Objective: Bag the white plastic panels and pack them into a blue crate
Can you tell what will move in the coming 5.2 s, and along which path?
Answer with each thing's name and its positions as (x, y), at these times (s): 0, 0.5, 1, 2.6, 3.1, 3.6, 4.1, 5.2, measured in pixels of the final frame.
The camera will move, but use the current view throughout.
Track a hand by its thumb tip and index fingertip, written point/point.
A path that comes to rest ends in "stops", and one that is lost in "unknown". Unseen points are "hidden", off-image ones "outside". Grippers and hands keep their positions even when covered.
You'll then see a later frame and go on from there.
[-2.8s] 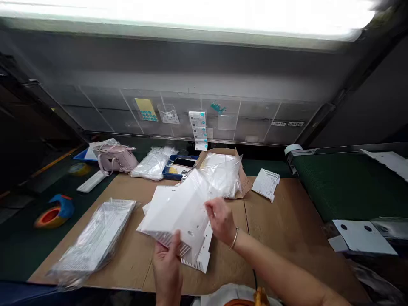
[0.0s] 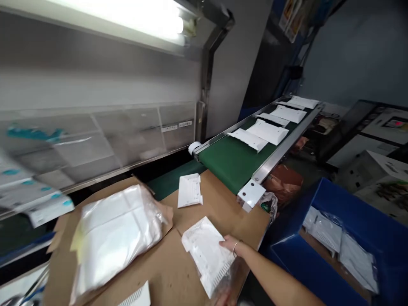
clear plastic bag: (210, 258) (218, 255) stops
white plastic panel: (247, 139) (247, 139) (226, 167) hidden hidden hidden outside outside
clear plastic bag: hidden hidden hidden hidden (118, 240) outside outside (142, 279)
right hand: (216, 246)/(217, 247) (253, 141)/(247, 144) (252, 169)/(247, 170) (101, 270)/(103, 269) (125, 218)/(124, 230) outside (175, 305)/(195, 297) outside

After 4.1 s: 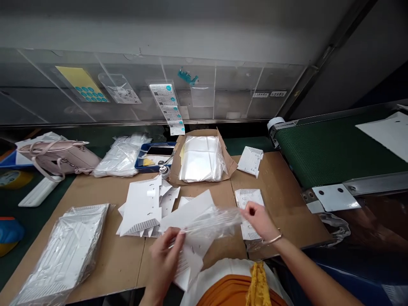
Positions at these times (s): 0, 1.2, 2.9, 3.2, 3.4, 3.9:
white plastic panel: (189, 234) (194, 209) (245, 202) (253, 215) stops
clear plastic bag: (210, 225) (225, 178) (247, 205) (254, 219) stops
white plastic panel: (388, 133) (388, 133) (388, 133) (376, 136) (378, 140) (259, 195)
left hand: (189, 235)/(189, 243) (173, 224)/(159, 216) unknown
right hand: (235, 213)/(246, 220) (224, 222)/(220, 226) (295, 212)/(292, 207) outside outside (348, 178)/(331, 176)

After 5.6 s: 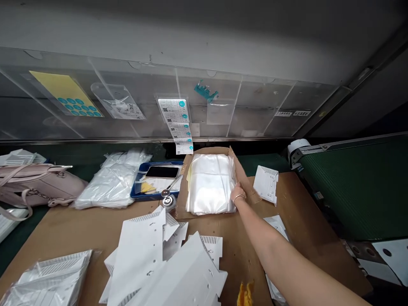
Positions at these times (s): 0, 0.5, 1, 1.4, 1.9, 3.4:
white plastic panel: hidden (190, 279) outside outside outside outside
clear plastic bag: (214, 183) (243, 225) outside outside outside (286, 262)
right hand: (232, 185)/(235, 183) (247, 234)/(247, 241) outside (268, 303)/(260, 299) outside (287, 243)/(288, 240)

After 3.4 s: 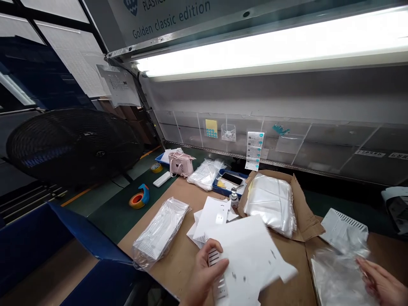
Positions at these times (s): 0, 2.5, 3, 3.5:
white plastic panel: (249, 259) (264, 299) (159, 279) (89, 265)
clear plastic bag: (341, 272) (267, 287) (158, 282) (79, 278)
left hand: (231, 258)/(224, 255) outside unknown
right hand: (345, 253)/(349, 257) outside unknown

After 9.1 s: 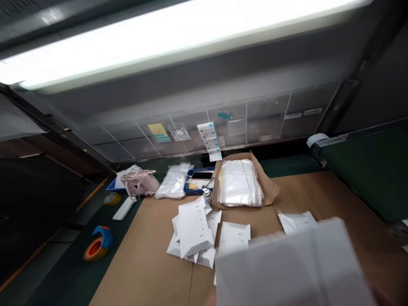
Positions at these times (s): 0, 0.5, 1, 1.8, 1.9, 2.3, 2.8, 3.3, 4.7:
white plastic panel: (290, 270) (260, 285) (253, 282) (241, 268) (235, 271) (237, 282) (219, 238) (225, 248) (244, 227)
left hand: (227, 300)/(226, 257) (225, 290)/(230, 274) unknown

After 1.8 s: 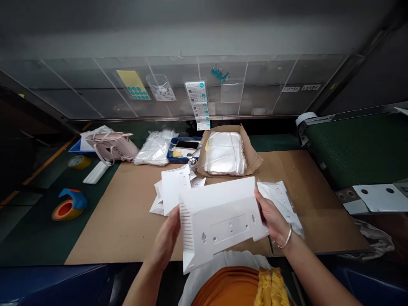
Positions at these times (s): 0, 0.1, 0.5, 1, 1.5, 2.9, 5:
white plastic panel: (221, 221) (216, 223) (218, 230) (203, 197) (209, 204) (229, 188) (200, 178)
left hand: (174, 211)/(184, 203) (189, 212)/(193, 203) (197, 220)/(200, 204) (171, 199)/(169, 190) (189, 226)/(187, 210) (173, 196)/(170, 178) (196, 174)/(194, 176)
right hand: (255, 191)/(244, 196) (249, 189)/(240, 198) (228, 188)/(235, 201) (246, 185)/(236, 183) (261, 175)/(248, 172) (236, 190)/(229, 189) (224, 154)/(224, 159)

